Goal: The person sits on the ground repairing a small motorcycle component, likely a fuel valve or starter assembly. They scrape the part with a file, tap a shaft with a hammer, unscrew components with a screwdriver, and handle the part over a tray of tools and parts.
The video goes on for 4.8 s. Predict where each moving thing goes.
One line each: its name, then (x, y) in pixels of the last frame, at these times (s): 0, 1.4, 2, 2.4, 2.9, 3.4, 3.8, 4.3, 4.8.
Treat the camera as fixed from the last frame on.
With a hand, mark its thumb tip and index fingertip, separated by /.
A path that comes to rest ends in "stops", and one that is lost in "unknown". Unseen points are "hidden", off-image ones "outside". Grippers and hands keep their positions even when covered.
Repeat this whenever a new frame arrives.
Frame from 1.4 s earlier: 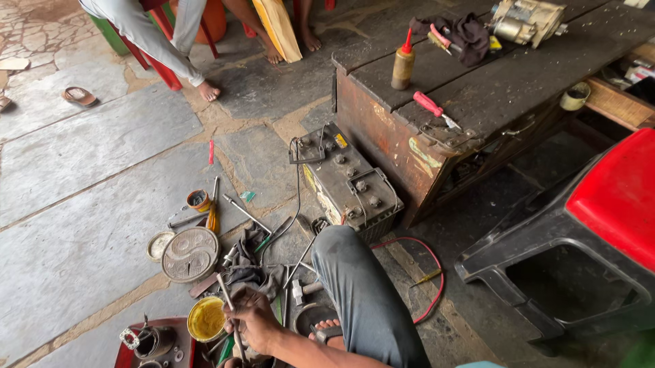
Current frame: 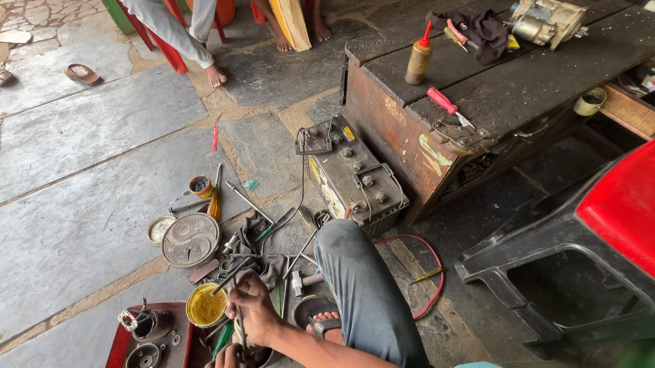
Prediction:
left hand: (257, 342)/(240, 332) (254, 354)/(239, 344) (253, 356)/(238, 345) (252, 355)/(239, 345) (252, 356)/(237, 340) (252, 354)/(238, 338) stops
right hand: (229, 286)/(234, 282) (239, 289)/(236, 282) (236, 274)/(223, 282) (236, 275)/(230, 281) (235, 281)/(238, 281) (246, 273)/(232, 281) (242, 271)/(235, 286) (237, 287)/(239, 283) (235, 276)/(230, 288)

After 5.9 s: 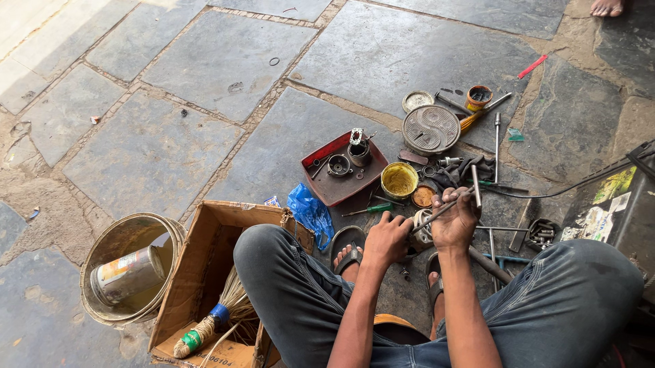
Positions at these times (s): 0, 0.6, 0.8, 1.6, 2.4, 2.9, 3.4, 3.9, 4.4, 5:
right hand: (467, 195)/(463, 196) (467, 204)/(456, 196) (458, 201)/(452, 201) (464, 208)/(457, 205) (482, 198)/(456, 195) (471, 189)/(447, 194) (466, 191)/(463, 192) (475, 190)/(455, 180) (469, 188)/(458, 190) (474, 190)/(460, 194)

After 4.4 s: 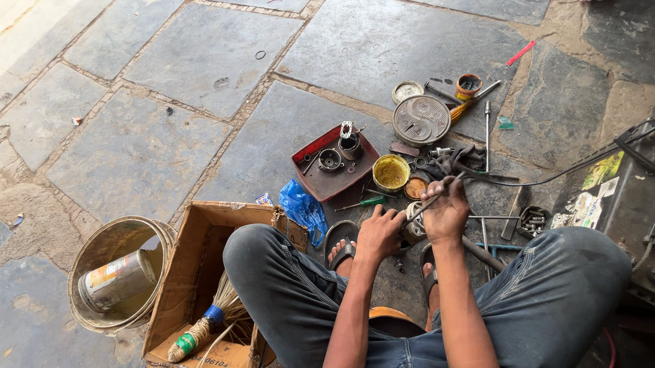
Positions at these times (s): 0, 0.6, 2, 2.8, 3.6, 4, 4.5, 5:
right hand: (459, 180)/(448, 182) (464, 182)/(451, 186) (473, 184)/(445, 187) (466, 186)/(449, 186) (458, 193)/(451, 187) (463, 184)/(443, 186) stops

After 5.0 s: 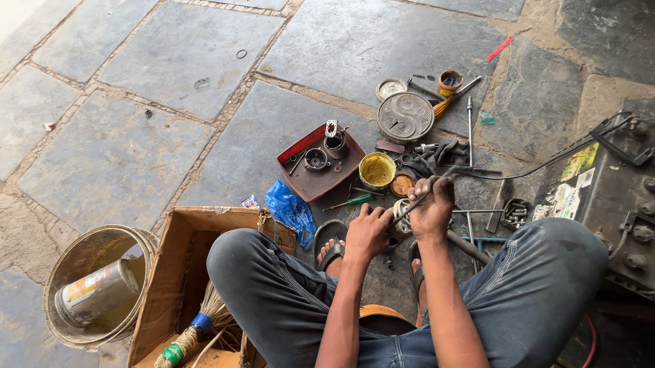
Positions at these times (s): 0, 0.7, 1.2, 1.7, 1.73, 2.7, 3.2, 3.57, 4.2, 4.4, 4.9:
right hand: (446, 178)/(434, 182) (447, 177)/(429, 182) (440, 174)/(427, 177) (442, 175)/(432, 180) (444, 175)/(431, 180) (441, 180)/(439, 174) (456, 174)/(438, 176) (444, 173)/(443, 175) (459, 174)/(427, 168) (446, 179)/(441, 170) (454, 176)/(438, 179)

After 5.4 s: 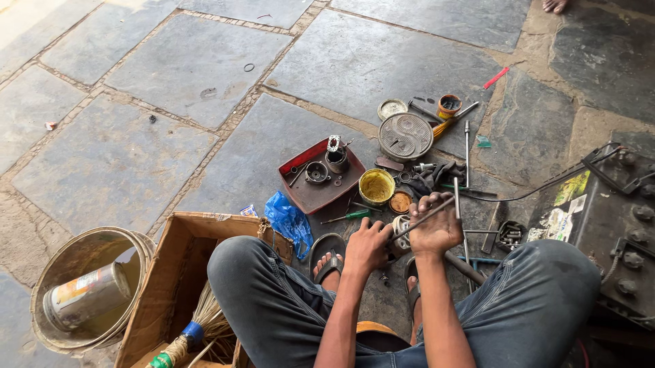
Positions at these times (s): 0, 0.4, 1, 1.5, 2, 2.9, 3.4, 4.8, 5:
right hand: (458, 207)/(443, 198) (449, 193)/(434, 198) (449, 195)/(445, 199) (457, 197)/(441, 200) (464, 197)/(435, 203) (451, 201)/(443, 198) (456, 190)/(439, 200) (451, 189)/(432, 197) (449, 187)/(430, 195)

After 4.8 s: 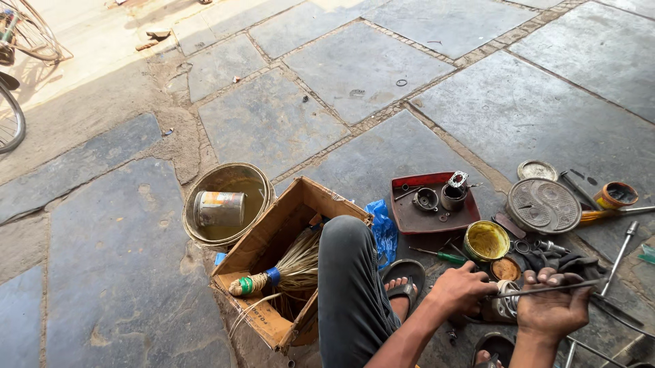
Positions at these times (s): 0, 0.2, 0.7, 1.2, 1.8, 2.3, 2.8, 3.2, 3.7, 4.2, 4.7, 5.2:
left hand: (479, 310)/(503, 288) (478, 311)/(500, 287) (478, 310)/(498, 289) (477, 307)/(498, 288) (474, 306)/(495, 289) (475, 301)/(494, 288) (473, 306)/(492, 289) (473, 304)/(489, 289) stops
right hand: (597, 286)/(565, 283) (593, 283)/(562, 279) (596, 287)/(577, 290) (607, 292)/(583, 287) (604, 295)/(582, 271) (595, 287)/(568, 278) (580, 285)/(576, 280) (592, 294)/(569, 280) (593, 294)/(565, 280) (589, 290)/(552, 272) (584, 286)/(568, 281) (580, 293)/(580, 288)

